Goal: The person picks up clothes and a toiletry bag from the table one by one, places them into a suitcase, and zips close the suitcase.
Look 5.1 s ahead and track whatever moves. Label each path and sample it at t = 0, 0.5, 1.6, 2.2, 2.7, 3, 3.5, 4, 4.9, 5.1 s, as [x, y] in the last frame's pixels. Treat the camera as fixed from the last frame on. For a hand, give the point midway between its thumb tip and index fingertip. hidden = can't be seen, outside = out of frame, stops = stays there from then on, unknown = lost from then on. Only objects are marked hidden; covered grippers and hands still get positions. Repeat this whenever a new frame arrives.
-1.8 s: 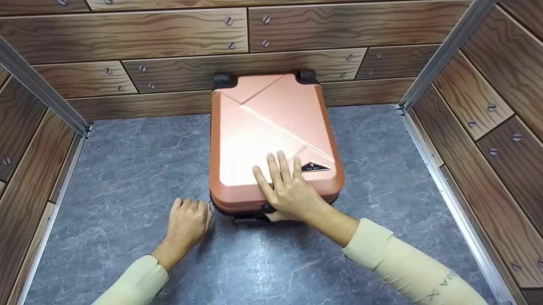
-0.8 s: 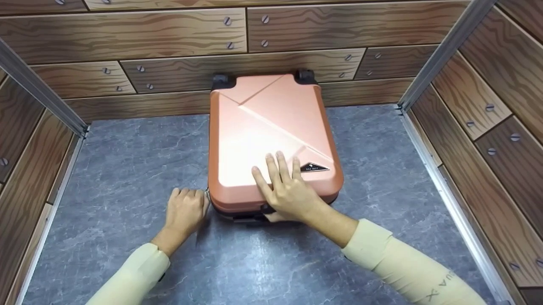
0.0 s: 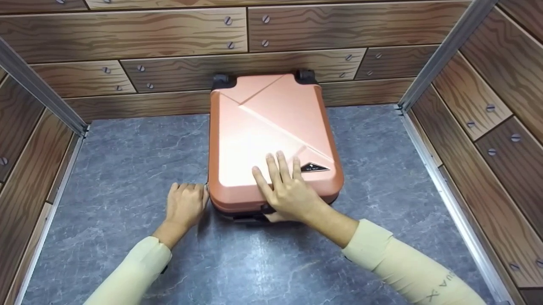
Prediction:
rose-gold hard-shell suitcase: [273, 144] [273, 144] [274, 144] [273, 144] [273, 144] [274, 144] [273, 144] [274, 145] [275, 153] [275, 155]
left hand: [213, 194] [213, 189] [213, 180] [212, 175] [213, 172] [213, 169] [214, 167] [216, 171] [222, 202] [230, 215]

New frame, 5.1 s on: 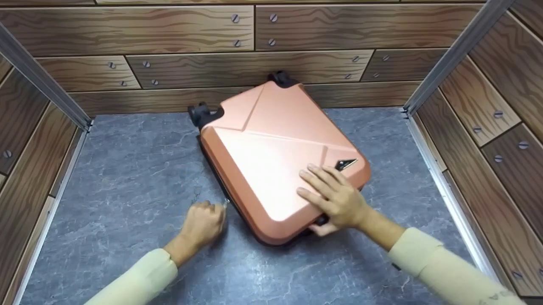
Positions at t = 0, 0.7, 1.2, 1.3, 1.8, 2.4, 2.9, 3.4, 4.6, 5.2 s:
rose-gold hard-shell suitcase: [278, 156] [303, 159] [302, 159] [302, 158] [305, 151] stops
left hand: [232, 214] [305, 237] [304, 235] [304, 235] [314, 221] [316, 219] [314, 216] [314, 218] [307, 219] [301, 219]
right hand: [311, 210] [382, 168] [313, 128] [314, 133] [324, 137] [322, 124] stops

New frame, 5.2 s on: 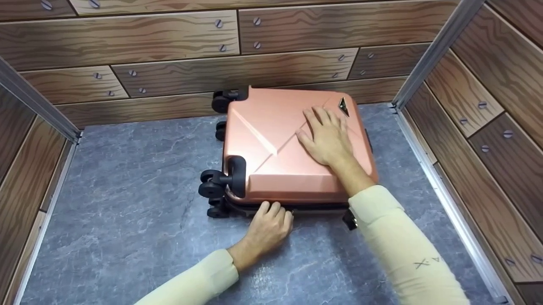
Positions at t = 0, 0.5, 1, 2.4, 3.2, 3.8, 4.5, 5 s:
left hand: [295, 218] [290, 218] [290, 218] [285, 218] [281, 218] [280, 218] [277, 219] [271, 219]

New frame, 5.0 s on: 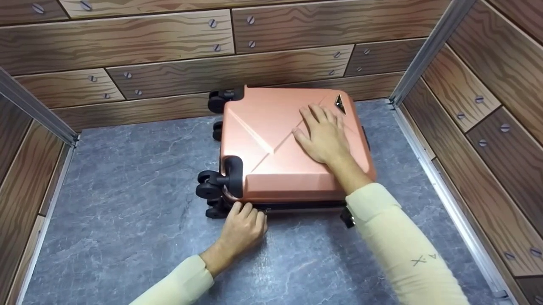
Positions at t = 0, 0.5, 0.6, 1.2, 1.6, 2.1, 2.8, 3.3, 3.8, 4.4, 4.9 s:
left hand: [269, 218] [269, 218] [269, 218] [264, 218] [261, 218] [258, 219] [255, 218] [252, 218] [252, 219] [249, 219] [247, 218]

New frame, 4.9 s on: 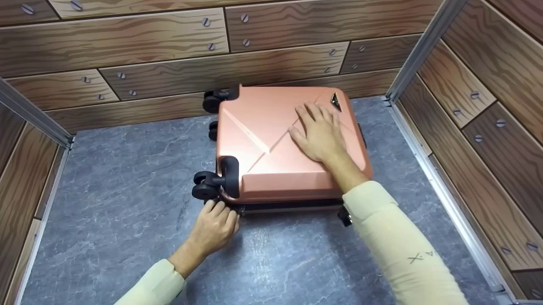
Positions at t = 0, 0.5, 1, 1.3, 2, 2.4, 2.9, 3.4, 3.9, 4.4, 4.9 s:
left hand: [244, 218] [241, 218] [238, 217] [236, 217] [226, 213] [222, 209] [221, 201] stops

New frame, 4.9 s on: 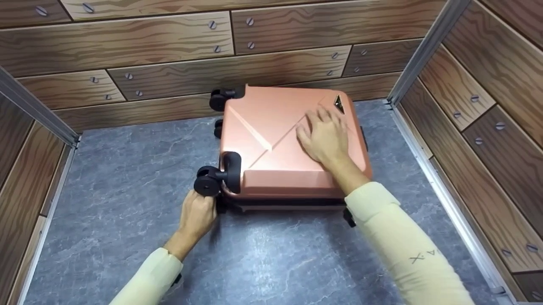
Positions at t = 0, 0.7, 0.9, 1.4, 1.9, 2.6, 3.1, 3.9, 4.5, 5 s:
rose-gold hard-shell suitcase: [294, 147] [296, 156] [296, 158] [298, 156] stops
left hand: [224, 197] [248, 226] [259, 236] [278, 244] [280, 242] [268, 243] [263, 238] [250, 229] [249, 224] [248, 219]
right hand: [309, 123] [310, 126] [310, 127] [312, 130] [272, 164] unknown

